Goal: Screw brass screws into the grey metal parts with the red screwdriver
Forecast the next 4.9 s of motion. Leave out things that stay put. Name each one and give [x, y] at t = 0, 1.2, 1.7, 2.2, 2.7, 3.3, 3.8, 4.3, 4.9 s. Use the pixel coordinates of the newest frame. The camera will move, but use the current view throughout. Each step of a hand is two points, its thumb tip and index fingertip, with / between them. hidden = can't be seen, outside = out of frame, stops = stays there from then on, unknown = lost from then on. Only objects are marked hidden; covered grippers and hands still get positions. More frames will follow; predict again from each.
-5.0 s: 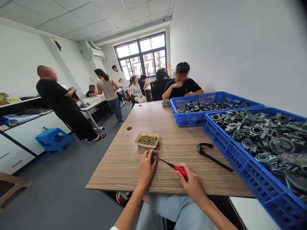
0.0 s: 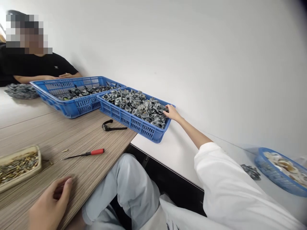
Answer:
red-handled screwdriver: [88, 153] [88, 153] [88, 153] [88, 153] [90, 152] [95, 147] [94, 155] [95, 150] [96, 153]
grey metal part: [165, 111] [150, 110] [72, 164] [56, 181] [58, 182] [55, 177] [47, 181] [56, 178] [55, 180]
right hand: [164, 112]/[165, 107] [147, 117]/[148, 98] [71, 176]/[73, 151] [59, 176]/[59, 167] [94, 155]/[91, 150] [98, 145]/[99, 150] [96, 147]/[100, 159] [97, 148]/[103, 154] [98, 152]/[101, 158]

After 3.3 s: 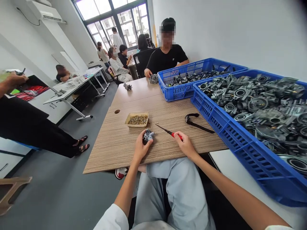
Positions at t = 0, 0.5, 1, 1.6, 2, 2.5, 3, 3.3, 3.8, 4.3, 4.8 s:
red-handled screwdriver: [172, 134] [169, 139] [171, 136] [171, 139] stops
right hand: [174, 134]/[174, 138] [172, 135]/[171, 145] [173, 136]/[175, 143] [172, 139]/[173, 145] [172, 139]/[173, 146] stops

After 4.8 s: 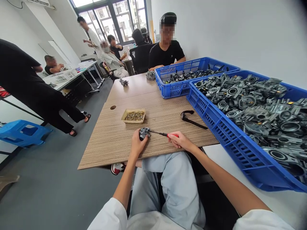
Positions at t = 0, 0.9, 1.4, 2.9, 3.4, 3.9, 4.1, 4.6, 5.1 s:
right hand: [168, 135]/[170, 142] [168, 134]/[170, 141] [168, 134]/[170, 142] [167, 134]/[170, 140] [166, 137]/[168, 140] [166, 135]/[170, 137] [166, 134]/[170, 138] [165, 141]/[166, 139] [165, 137]/[166, 141]

